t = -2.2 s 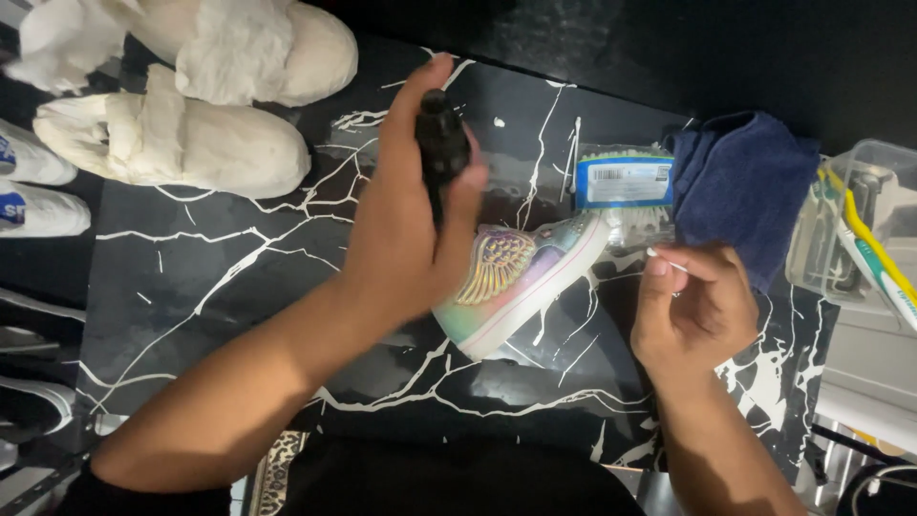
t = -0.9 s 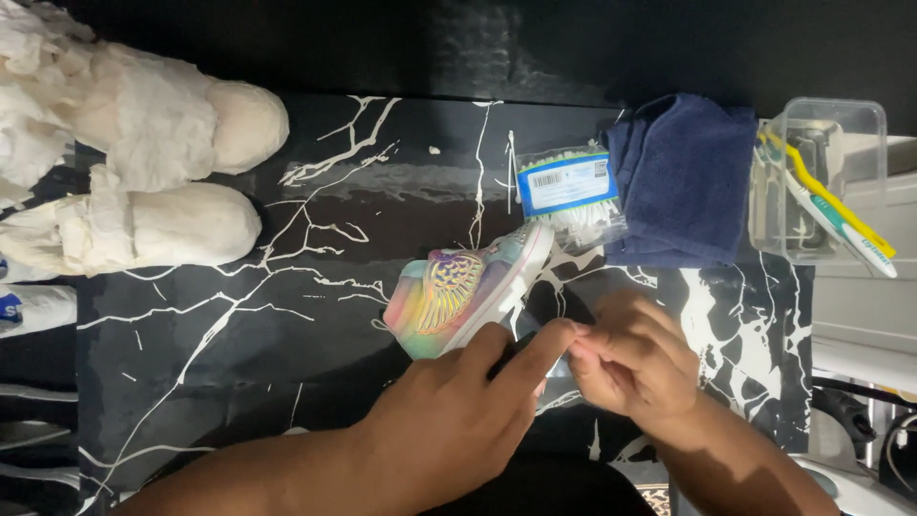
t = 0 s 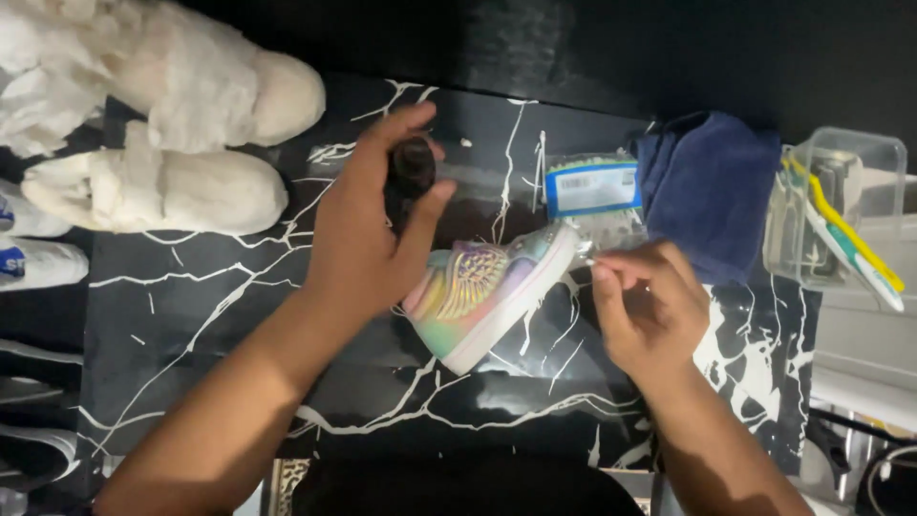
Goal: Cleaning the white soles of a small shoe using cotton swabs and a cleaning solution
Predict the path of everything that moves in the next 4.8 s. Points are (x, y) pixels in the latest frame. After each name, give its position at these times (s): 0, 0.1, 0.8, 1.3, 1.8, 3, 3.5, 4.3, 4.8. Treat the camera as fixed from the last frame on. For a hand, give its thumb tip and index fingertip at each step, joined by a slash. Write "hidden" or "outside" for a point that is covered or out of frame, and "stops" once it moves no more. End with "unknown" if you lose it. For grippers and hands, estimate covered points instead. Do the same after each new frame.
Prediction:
small pastel rainbow sneaker: (484, 295) (484, 295) (484, 295) (505, 296) stops
white cotton swab: (596, 262) (591, 264) (589, 263) (585, 273) (573, 292) (550, 320) (567, 296) (562, 301) (556, 304)
left hand: (441, 185)/(424, 111) (438, 176)/(416, 107) (550, 365)/(546, 355) (546, 321)/(559, 259) (533, 306)/(541, 248) stops
right hand: (600, 266)/(599, 258) (596, 268)/(595, 260) (594, 265)/(592, 262) (587, 275)/(591, 268) (575, 293)/(577, 288) (557, 316)/(554, 326) (570, 295)/(571, 290) (569, 311)/(566, 305) (559, 311)/(557, 306)

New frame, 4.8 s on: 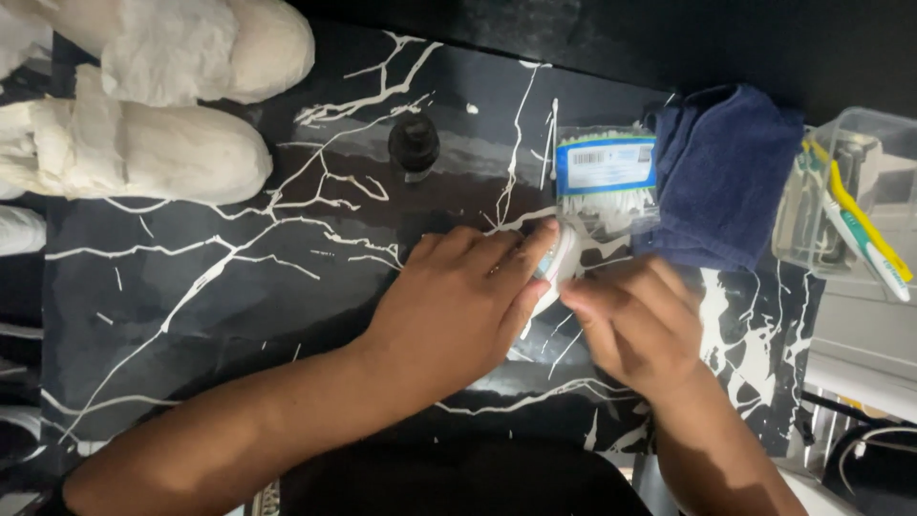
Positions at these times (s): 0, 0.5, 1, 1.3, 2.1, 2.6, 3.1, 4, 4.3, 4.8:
white cotton swab: (566, 287) (566, 290) (566, 294) (567, 296) (541, 304) (555, 296) (570, 287) (564, 292) stops
right hand: (569, 295)/(567, 289) (573, 300)/(568, 298) (557, 307)/(562, 305) (578, 300)/(568, 290) (550, 315)/(551, 309) (563, 302)/(564, 298) (574, 292)/(576, 288) (576, 292)/(570, 290) (562, 304)/(563, 303) (578, 278)/(567, 287)

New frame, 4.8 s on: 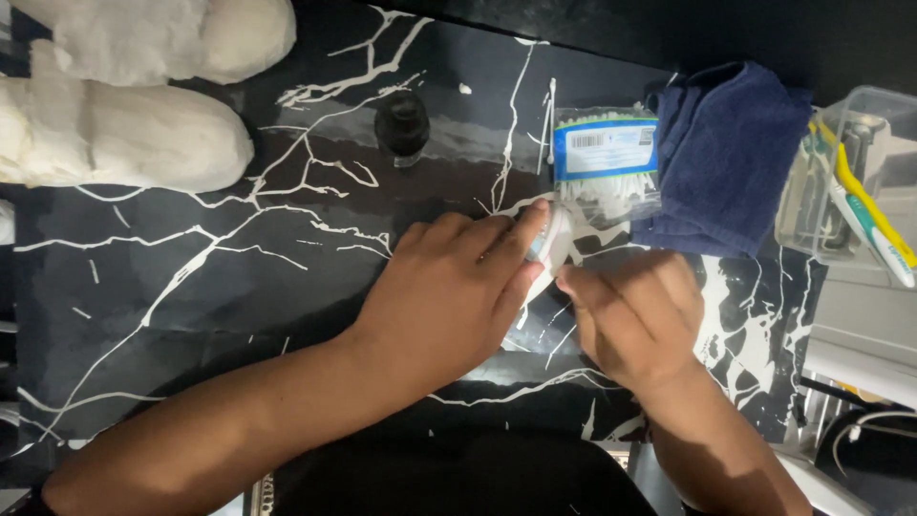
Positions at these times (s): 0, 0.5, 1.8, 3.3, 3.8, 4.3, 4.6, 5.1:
small pastel rainbow sneaker: (507, 269) (507, 270) (500, 310) (496, 307) (492, 309) stops
white cotton swab: (559, 277) (559, 278) (593, 263) (564, 254) (577, 246) (568, 250) (563, 242) (564, 258)
right hand: (577, 266)/(565, 275) (572, 284)/(565, 279) (572, 262)/(573, 262) (568, 259)/(569, 265) (584, 247)/(582, 241) (577, 255)/(572, 245) (574, 245)/(563, 241) (575, 267)/(567, 263)

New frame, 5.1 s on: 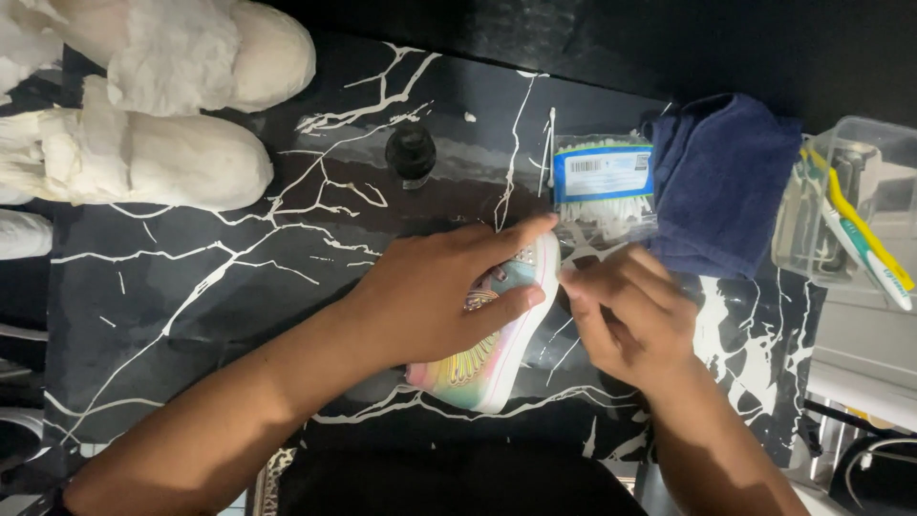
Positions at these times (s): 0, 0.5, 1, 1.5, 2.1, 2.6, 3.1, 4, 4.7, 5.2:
white cotton swab: (563, 280) (552, 306) (550, 305) (562, 280) (561, 290) hidden hidden (564, 283) (571, 272) (563, 245)
left hand: (534, 294)/(553, 216) (532, 293)/(551, 216) (534, 291)/(551, 216) (533, 292)/(550, 217) (534, 295)/(550, 217) (533, 297)/(549, 218) (531, 297)/(547, 217) (534, 311)/(557, 228) (535, 315)/(558, 233) (539, 317)/(558, 221)
right hand: (573, 288)/(566, 284) (567, 310)/(555, 319) (559, 314)/(553, 313) (570, 290)/(566, 292) (568, 298)/(569, 292) (545, 334)/(547, 333) (553, 320)/(557, 332) (574, 287)/(565, 283) (577, 271)/(574, 265) (573, 252)/(571, 244)

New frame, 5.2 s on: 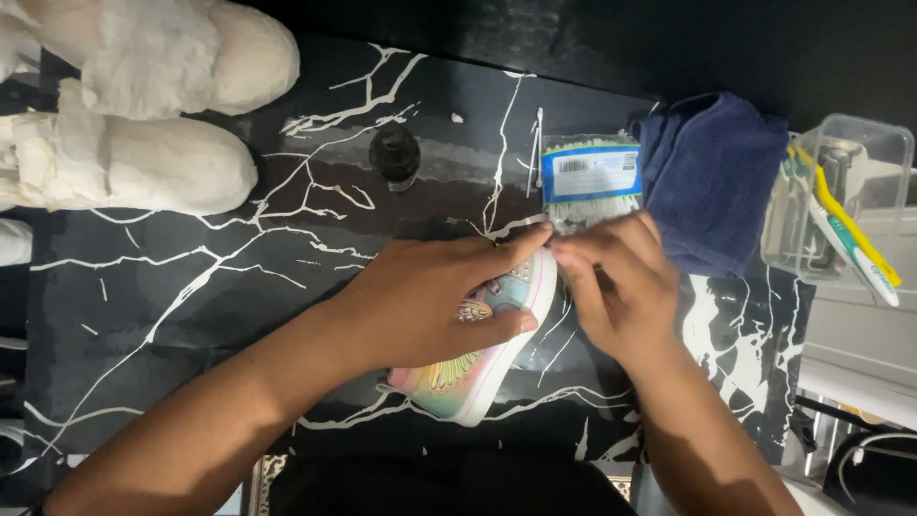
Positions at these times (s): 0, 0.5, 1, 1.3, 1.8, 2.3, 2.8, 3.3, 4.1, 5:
small pastel rainbow sneaker: (479, 337) (479, 337) (477, 337) (475, 331) (475, 327) (474, 328) (474, 328) (469, 321) (462, 315) (462, 315)
black spray bottle: (394, 155) (394, 155) (394, 155) (394, 155) (394, 155) (394, 155) (394, 155) (394, 155) (415, 187) (547, 358)
white cotton swab: (552, 247) (551, 247) (563, 270) (552, 295) (545, 294) (531, 314) (519, 331) (572, 280) (601, 267) (602, 325)
left hand: (528, 319)/(547, 222) (527, 318)/(548, 224) (523, 315)/(547, 229) (523, 304)/(533, 226) (518, 299)/(530, 220) (520, 300)/(529, 220) (519, 297)/(530, 222) (516, 289)/(506, 228) (446, 215)/(380, 93) (566, 394)/(597, 296)
right hand: (561, 253)/(559, 245) (559, 248)/(553, 240) (570, 268)/(563, 261) (560, 297)/(560, 291) (546, 302)/(552, 290) (535, 317)/(534, 313) (528, 334)/(527, 325) (583, 282)/(580, 276) (610, 265)/(603, 264) (605, 328)/(611, 319)

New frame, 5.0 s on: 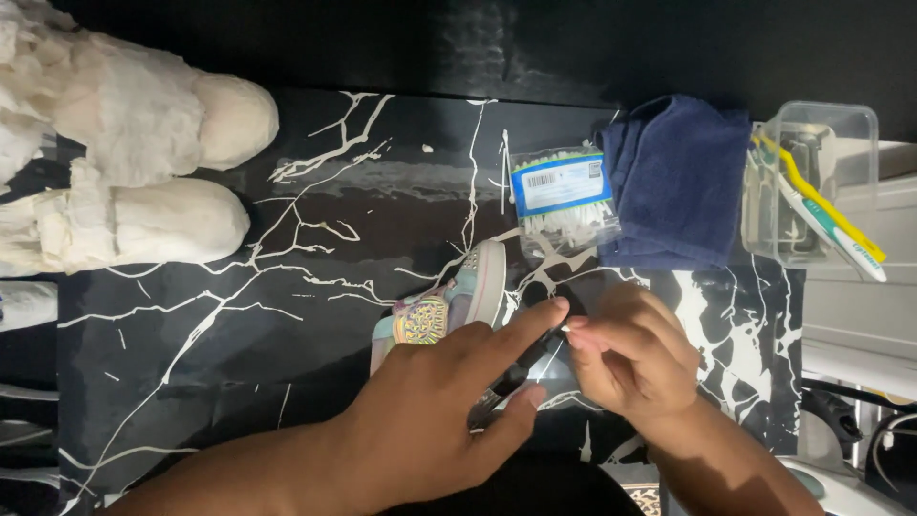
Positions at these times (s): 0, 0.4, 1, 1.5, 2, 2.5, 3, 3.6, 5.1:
small pastel rainbow sneaker: (441, 315) (441, 315) (441, 315) (441, 315) (464, 337) (461, 343) stops
black spray bottle: (519, 365) (521, 370) (354, 178) (357, 179) stops
white cotton swab: (569, 328) (568, 336) (583, 279) (590, 276) (563, 265) (535, 296) (535, 287) (535, 292) (508, 334)
left hand: (535, 398)/(554, 303) (532, 393)/(555, 318) (378, 186)/(357, 153) (449, 277)/(397, 210) (516, 370)/(512, 273) (504, 355)/(506, 277) (504, 358)/(512, 279) (502, 353)/(508, 277) (490, 327)/(505, 278)
right hand: (573, 331)/(576, 322) (569, 340)/(574, 337) (586, 283)/(589, 281) (583, 274)/(585, 271) (567, 267)/(566, 262) (537, 298)/(536, 293) (542, 293)/(541, 297) (541, 297)/(540, 297) (528, 333)/(514, 335)

